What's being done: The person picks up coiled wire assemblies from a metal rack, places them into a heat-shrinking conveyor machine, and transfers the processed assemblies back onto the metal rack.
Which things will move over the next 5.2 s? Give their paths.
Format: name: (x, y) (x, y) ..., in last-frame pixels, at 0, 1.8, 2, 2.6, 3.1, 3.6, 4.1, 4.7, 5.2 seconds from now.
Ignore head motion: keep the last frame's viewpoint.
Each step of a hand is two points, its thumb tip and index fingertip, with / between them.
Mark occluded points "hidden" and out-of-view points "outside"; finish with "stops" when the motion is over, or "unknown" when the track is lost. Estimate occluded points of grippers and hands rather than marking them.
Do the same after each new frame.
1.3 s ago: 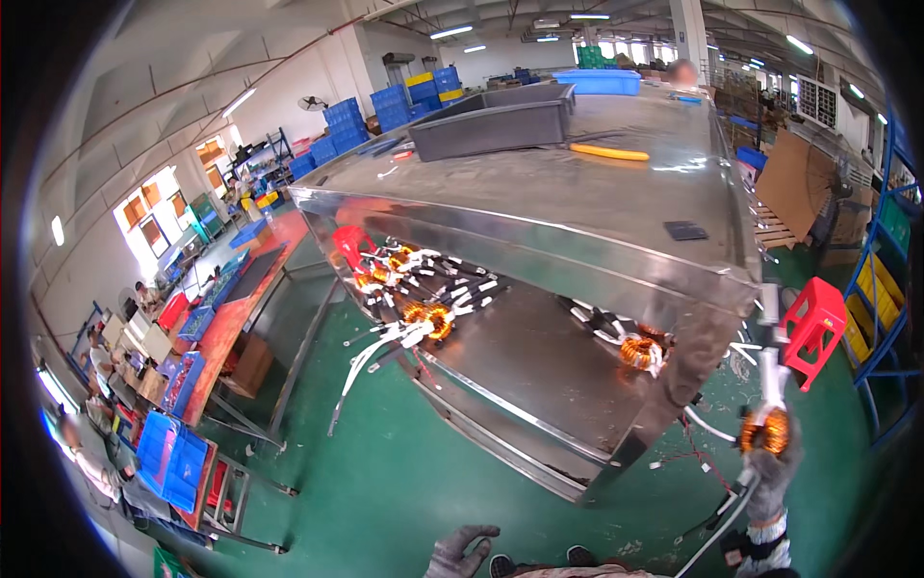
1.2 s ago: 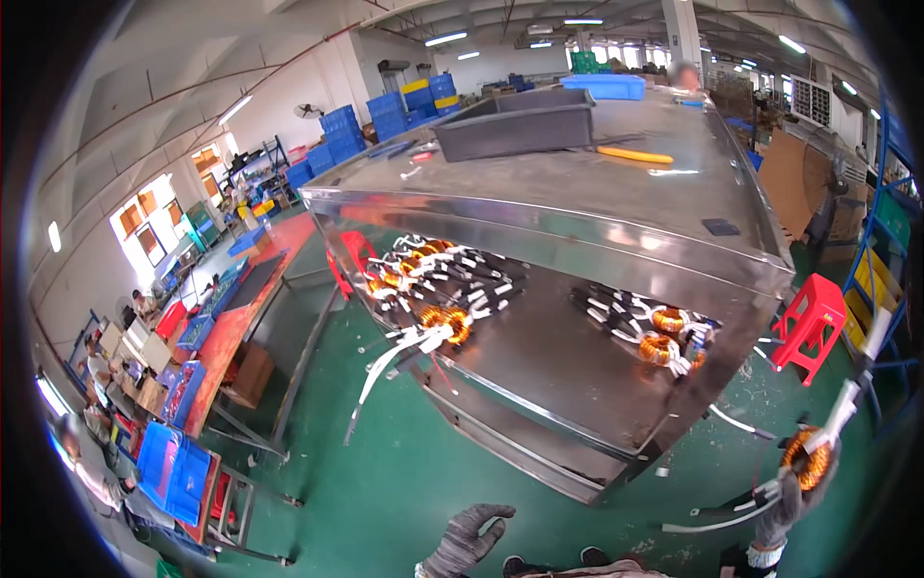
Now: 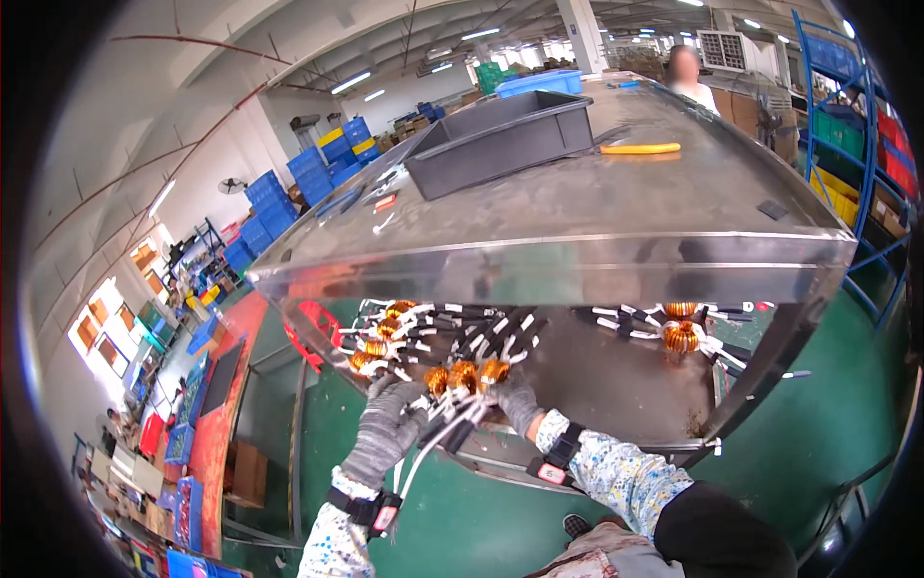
bunch of copper coils with black and white leads: (463, 379) (516, 470) (575, 504) outside (831, 521) hidden hidden hidden hidden
left hand: (413, 418)/(413, 393) (472, 475)/(479, 424) (508, 529)/(515, 481) outside/(731, 550) (826, 515)/(843, 480) (879, 454)/(888, 424) unknown
right hand: (473, 387)/(484, 367) (529, 471)/(542, 451) (575, 532)/(597, 506) outside unknown

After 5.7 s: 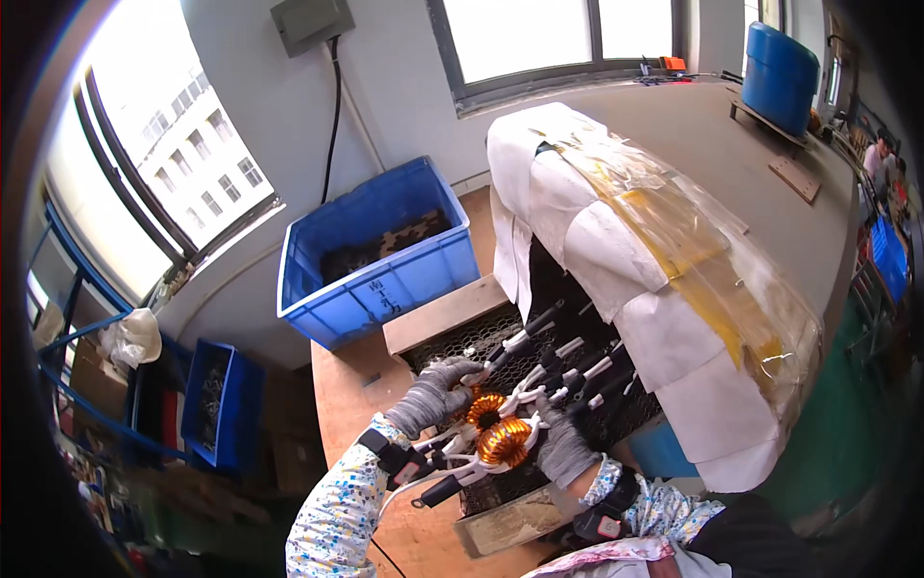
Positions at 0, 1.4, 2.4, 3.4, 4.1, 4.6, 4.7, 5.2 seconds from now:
bunch of copper coils with black and white leads: (491, 419) (523, 378) stops
left hand: (471, 386)/(482, 363) (411, 547)/(413, 536) (365, 536)/(364, 523) outside outside outside (705, 574)/(708, 571) (693, 567)/(695, 565)
right hand: (545, 398)/(531, 399) (587, 452)/(597, 423) (492, 573)/(493, 560) outside (653, 569)/(656, 562) outside outside outside

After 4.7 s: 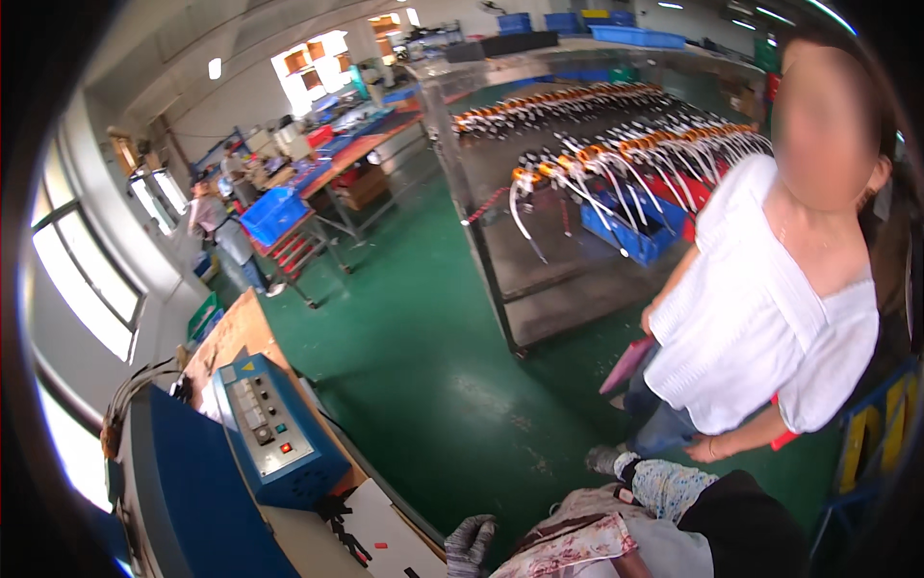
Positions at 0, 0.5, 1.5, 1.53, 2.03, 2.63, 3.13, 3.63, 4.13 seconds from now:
left hand: (489, 524)/(488, 517) (492, 526)/(493, 519) (440, 472)/(440, 469) (439, 461)/(440, 457) (416, 392)/(419, 389) (317, 332)/(324, 331) (247, 361)/(250, 362) (235, 371)/(238, 374) (232, 390)/(234, 402)
right hand: (588, 465)/(587, 464) (670, 510)/(671, 509) (567, 427)/(568, 427) (564, 420)/(565, 420) (459, 381)/(455, 384) (419, 347)/(420, 345) (295, 352)/(297, 353) (237, 376)/(230, 381) (232, 401)/(225, 410)

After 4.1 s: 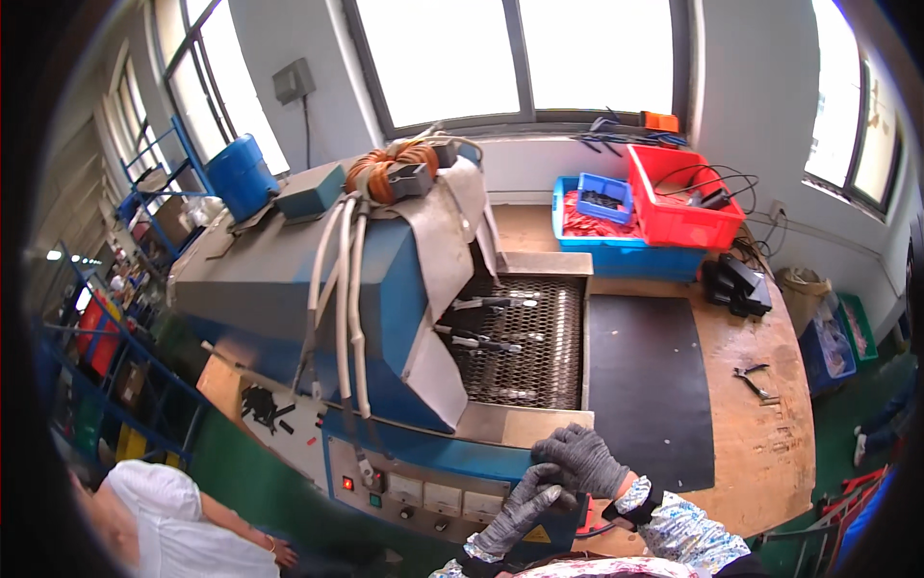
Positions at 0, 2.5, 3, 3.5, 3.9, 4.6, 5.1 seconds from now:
left hand: (555, 487)/(557, 468) outside outside outside outside (505, 454)/(507, 444) (484, 409)/(497, 395)

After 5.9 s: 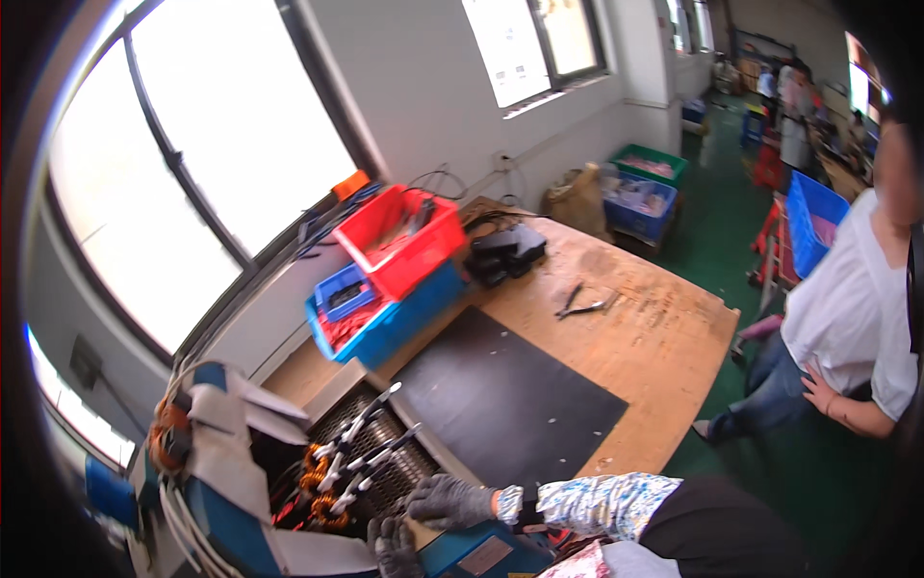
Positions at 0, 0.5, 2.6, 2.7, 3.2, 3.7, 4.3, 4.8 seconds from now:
bunch of copper coils with black and white leads: (315, 484) (315, 484) (337, 457) (336, 458) (416, 449) (670, 509) hidden hidden
left hand: (374, 539)/(382, 525) (387, 513)/(396, 500) (358, 509)/(370, 497) (357, 510)/(373, 498) (474, 499)/(498, 476) (620, 566)/(625, 561) (777, 570)/(768, 567) unknown
right hand: (430, 519)/(417, 509) (423, 525)/(420, 515) (384, 386)/(382, 391) (382, 388)/(387, 396) (601, 439)/(609, 421) (746, 576)/(757, 560) unknown

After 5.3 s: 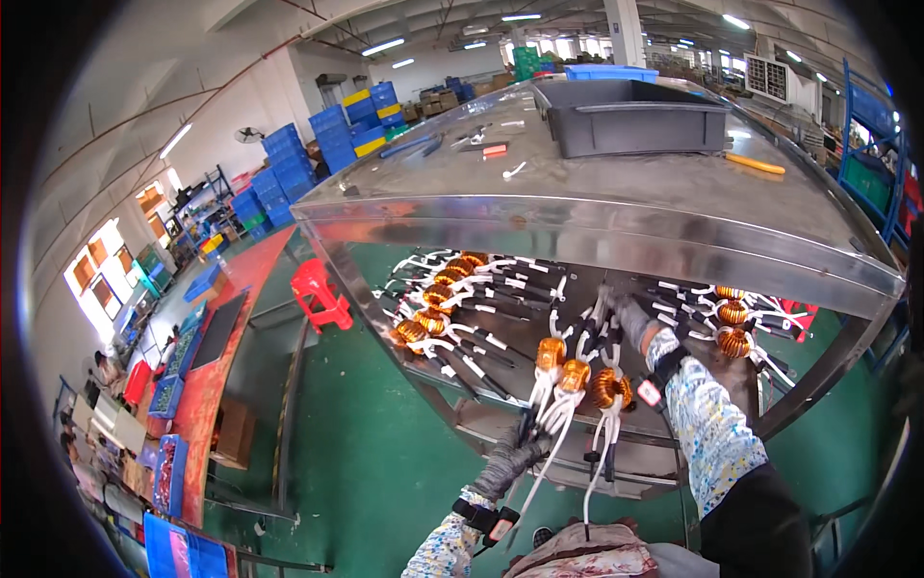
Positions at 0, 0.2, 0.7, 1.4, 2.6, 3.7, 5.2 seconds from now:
left hand: (546, 440)/(538, 415) (551, 432)/(546, 410) (540, 442)/(537, 422) (468, 561)/(453, 548) unknown
right hand: (601, 289)/(595, 292) (600, 339)/(602, 341) (621, 333)/(612, 335) (615, 379)/(627, 358) outside unknown

